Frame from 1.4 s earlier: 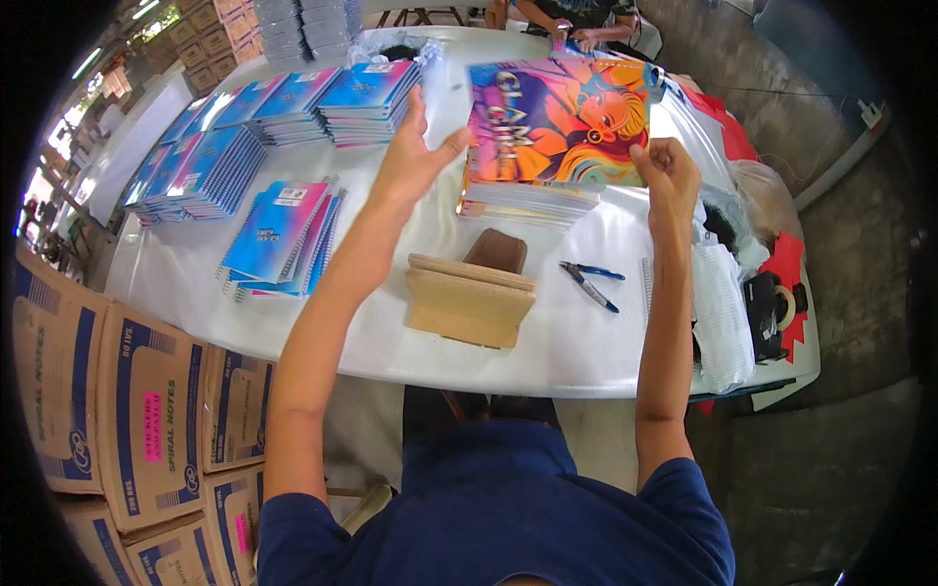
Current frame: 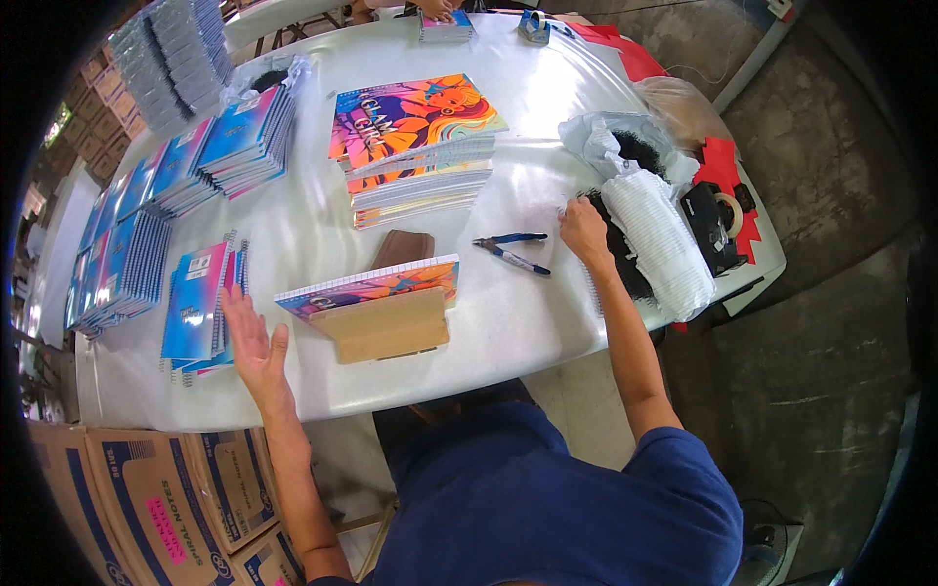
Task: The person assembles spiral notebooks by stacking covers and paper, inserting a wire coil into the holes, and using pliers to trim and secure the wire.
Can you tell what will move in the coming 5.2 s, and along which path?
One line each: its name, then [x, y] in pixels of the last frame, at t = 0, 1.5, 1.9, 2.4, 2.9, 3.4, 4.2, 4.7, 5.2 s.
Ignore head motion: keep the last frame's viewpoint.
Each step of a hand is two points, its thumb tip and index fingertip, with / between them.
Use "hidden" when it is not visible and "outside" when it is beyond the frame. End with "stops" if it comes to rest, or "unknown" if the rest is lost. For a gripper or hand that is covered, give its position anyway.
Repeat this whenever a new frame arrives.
Glam Girl notebook: [374, 287] [354, 303] [367, 296] [368, 295] [377, 295] [375, 290] [373, 291] [372, 284] [372, 280]
black wire coil: hidden [514, 292] [504, 263] [481, 264] [465, 276] [461, 265] [436, 269] [426, 264] [403, 258]
brown rubber pad: [405, 249] [405, 249] [468, 233] [464, 241] [422, 257] [398, 253] [386, 253] [385, 250] [381, 242]
left hand: [292, 323]/[225, 289] [477, 309]/[472, 240] [441, 290]/[410, 198] [432, 291]/[405, 195] [410, 295]/[381, 203] [391, 295]/[346, 205] [385, 295]/[317, 201] [372, 298]/[325, 218] [370, 279]/[353, 246]
right hand: [563, 216]/[571, 212] [453, 262]/[440, 249] [476, 239]/[448, 233] [484, 247]/[456, 249] [457, 237]/[434, 244] [429, 243]/[420, 250] [403, 256]/[417, 258] [403, 255]/[405, 254] [403, 253]/[398, 236]

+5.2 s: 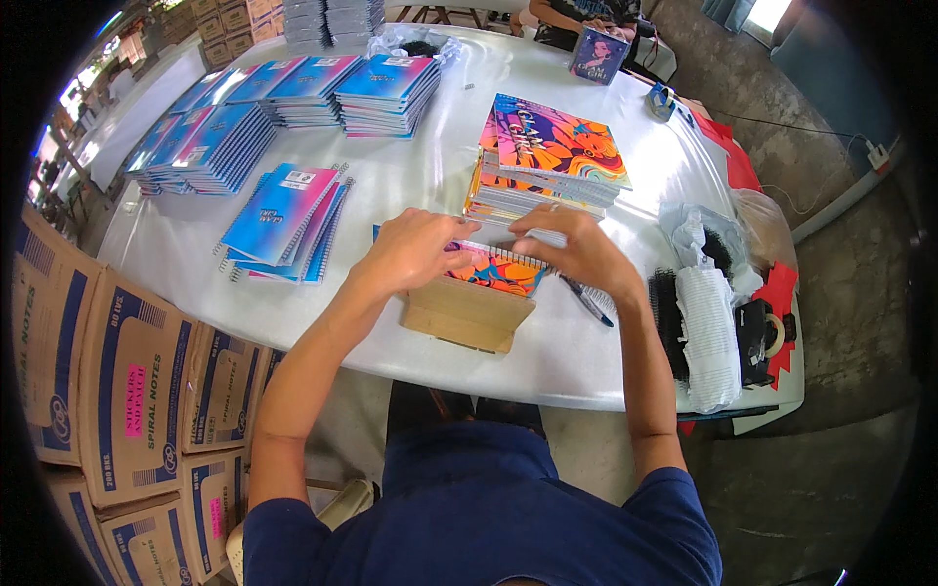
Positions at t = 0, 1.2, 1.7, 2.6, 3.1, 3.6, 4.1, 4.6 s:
Glam Girl notebook: [472, 265] [470, 270] [479, 283] [463, 272] [463, 266] [466, 267] [478, 275] [487, 270]
black wire coil: [513, 258] [587, 281] [558, 294] [542, 278] [522, 269] [495, 263] [484, 263] [493, 253]
brown rubber pad: [501, 236] [497, 246] [521, 259] [493, 255] [485, 236] [487, 232] [459, 242] [502, 243]
left hand: [477, 262]/[471, 228] [469, 269]/[478, 232] [485, 298]/[502, 247] [471, 284]/[471, 186] [449, 277]/[438, 171] [428, 261]/[373, 192] [426, 255]/[380, 197] [428, 232]/[441, 214]
right hand: [516, 253]/[516, 238] [496, 269]/[497, 262] [549, 283]/[529, 253] [525, 259]/[503, 248] [498, 249]/[484, 243] [495, 240]/[475, 236] [486, 240]/[475, 235] [505, 272]/[500, 246]

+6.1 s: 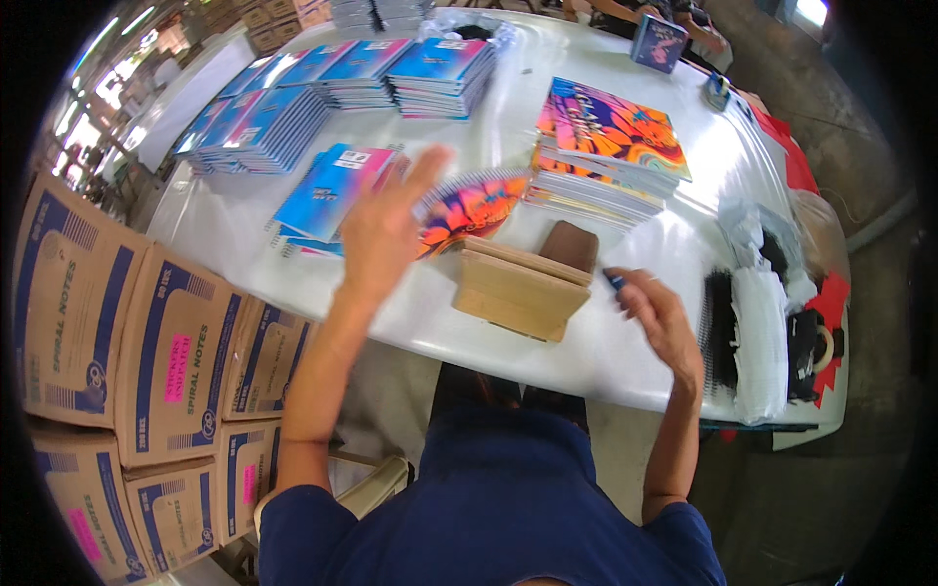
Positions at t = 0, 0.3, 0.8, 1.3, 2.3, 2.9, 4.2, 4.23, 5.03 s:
Glam Girl notebook: [462, 209] [336, 143] [332, 188] stops
Glam Girl notebook: [616, 127] [616, 127] [632, 133] [580, 239] [561, 263] [561, 263] [519, 266] [518, 267] [534, 260]
black wire coil: [476, 177] [354, 158] [359, 175] [364, 191] stops
black wire coil: hidden hidden hidden hidden hidden [715, 339] [652, 330] [662, 332] [644, 303]
brown rubber pad: [570, 245] [570, 245] [570, 245] [570, 245] [570, 245] [570, 245] [570, 245] [570, 245] [606, 272]
blue-handled pliers: [619, 286] [649, 273] [672, 284] stops
left hand: [424, 209]/[443, 156] [333, 205]/[341, 159] [412, 199]/[399, 145] [504, 207]/[524, 178] [433, 224]/[391, 171] [532, 241]/[534, 176] [611, 321]/[633, 274] [607, 328]/[629, 281] [590, 293]/[612, 205]
right hand: [622, 292]/[613, 274] [666, 270]/[668, 255] [681, 150]/[692, 157] [615, 287]/[629, 268] [705, 287]/[708, 282] [710, 278]/[715, 272] [621, 308]/[623, 318] [624, 311]/[622, 327] [634, 277]/[611, 264]

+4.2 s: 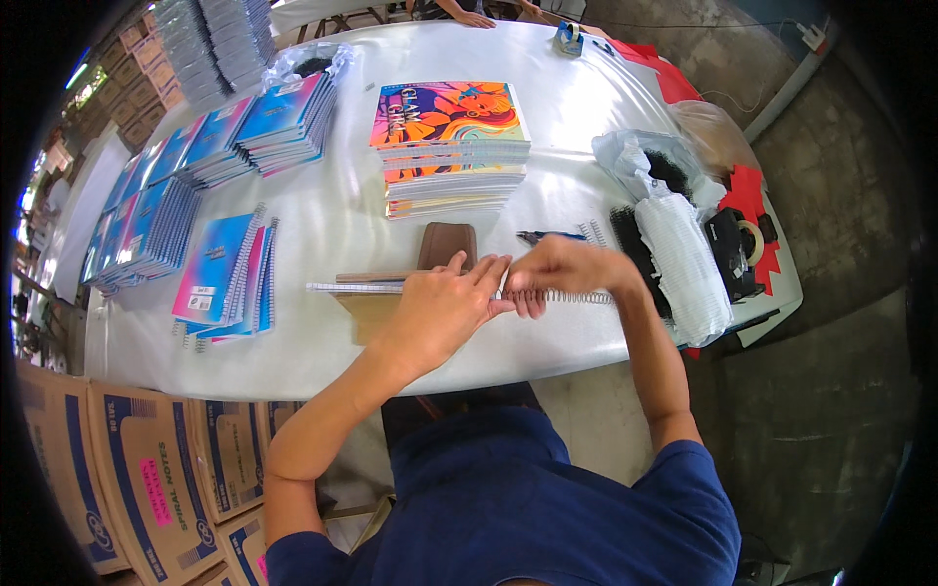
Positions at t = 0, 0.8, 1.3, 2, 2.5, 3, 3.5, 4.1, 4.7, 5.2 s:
Glam Girl notebook: [390, 289] [397, 278] [403, 277] [403, 278] [393, 280] [393, 277] [395, 277] [402, 279] [396, 257] [379, 260]
black wire coil: [560, 296] [532, 274] [523, 268] [510, 272] [485, 271] [462, 260] [427, 258] [411, 259] [398, 231] [439, 263]
brown rubber pad: [447, 243] [483, 258] [494, 218] [465, 256] [437, 252] [416, 248] [407, 237] [382, 250] [430, 250] [465, 251]
left hand: [503, 312]/[509, 258] [472, 286]/[457, 194] [465, 287]/[442, 194] [454, 288]/[436, 191] [424, 282]/[407, 192] [381, 280]/[365, 201] [361, 275]/[302, 224] [359, 272]/[299, 228] [313, 228]/[343, 211] [434, 317]/[417, 260]
right hand: [512, 291]/[518, 305] [510, 254]/[487, 248] [542, 195]/[489, 215] [488, 256]/[472, 249] [460, 244]/[447, 241] [443, 234]/[429, 236] [414, 233]/[412, 235] [393, 248]/[399, 244] [473, 284]/[466, 253] [552, 256]/[548, 227]

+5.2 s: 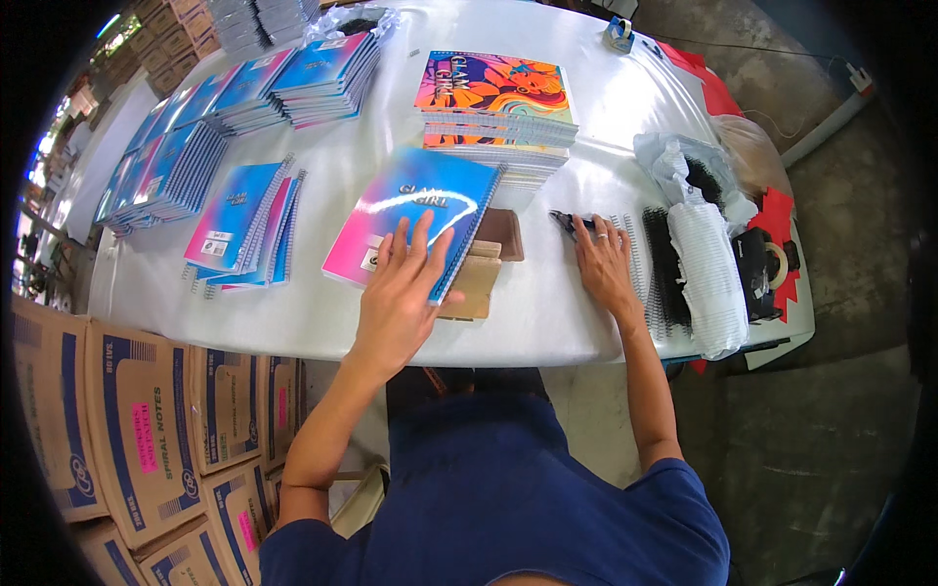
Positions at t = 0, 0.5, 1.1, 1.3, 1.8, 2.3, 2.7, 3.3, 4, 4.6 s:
Glam Girl notebook: [412, 223] [406, 219] [357, 213] [226, 166] [249, 167] [237, 226] stops
Glam Girl notebook: [494, 85] [494, 85] [494, 85] [494, 85] [494, 85] [494, 85] [504, 91] [478, 194] [445, 242] [430, 249]
black wire coil: [472, 234] [467, 225] [362, 189] [231, 166] [199, 157] [273, 217] [260, 221] stops
black wire coil: hidden hidden hidden hidden hidden hidden hidden hidden [618, 231] [566, 236]
blue-handled pliers: [572, 224] [502, 292] [523, 262] [565, 236] [577, 244] stops
left hand: [458, 290]/[450, 229] [443, 278]/[450, 218] [321, 231]/[331, 171] [213, 215]/[210, 159] [173, 233]/[180, 170] [217, 239]/[216, 218] [249, 195]/[242, 155] [387, 180]/[402, 153] [339, 231]/[284, 174] [513, 252]/[524, 202]
right hand: [581, 246]/[580, 217] [506, 317]/[490, 284] [542, 265]/[521, 249] [573, 241]/[570, 224] [315, 184]/[315, 138] [285, 218]/[259, 203] [563, 103]/[581, 119] [543, 232]/[554, 226] [618, 235]/[627, 230] [551, 245]/[546, 224]

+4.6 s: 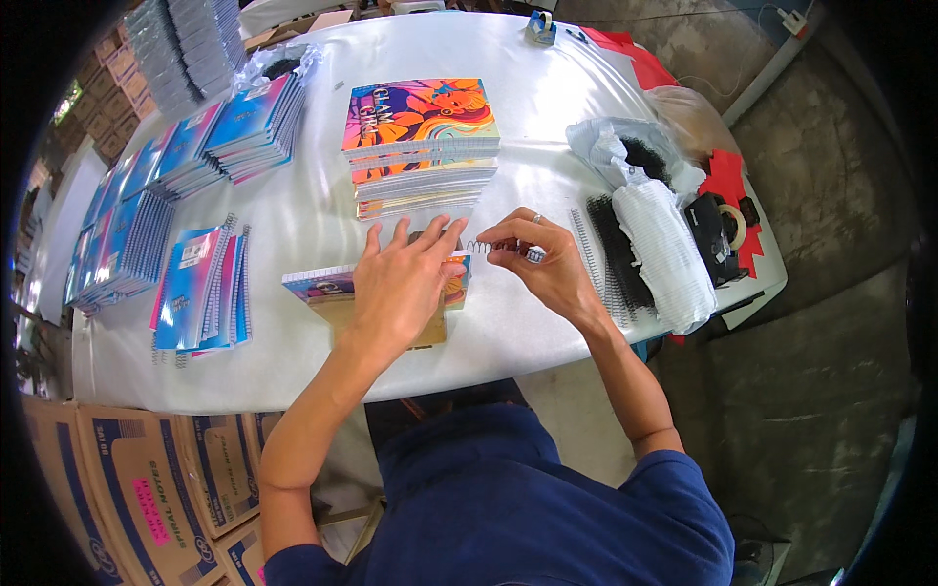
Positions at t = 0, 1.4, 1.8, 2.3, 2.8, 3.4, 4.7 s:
Glam Girl notebook: [378, 283] [356, 284] [373, 281] [387, 280] [389, 280] [387, 280] [379, 250]
black wire coil: [506, 248] [502, 281] [503, 277] [486, 268] [467, 257] [406, 266] [376, 223]
brown rubber pad: [428, 237] [447, 228] [480, 254] [444, 250] [391, 250] [373, 243] hidden
left hand: [456, 273]/[459, 221] [470, 302]/[479, 219] [453, 287]/[432, 190] [424, 286]/[402, 188] [399, 285]/[367, 190] [351, 279]/[279, 200] [280, 219]/[298, 200]
right hand: [492, 259]/[484, 240] [458, 262]/[447, 242] [504, 251]/[465, 241] [460, 240]/[453, 243] [421, 241]/[415, 240] [404, 232]/[385, 233] [450, 272]/[435, 239]

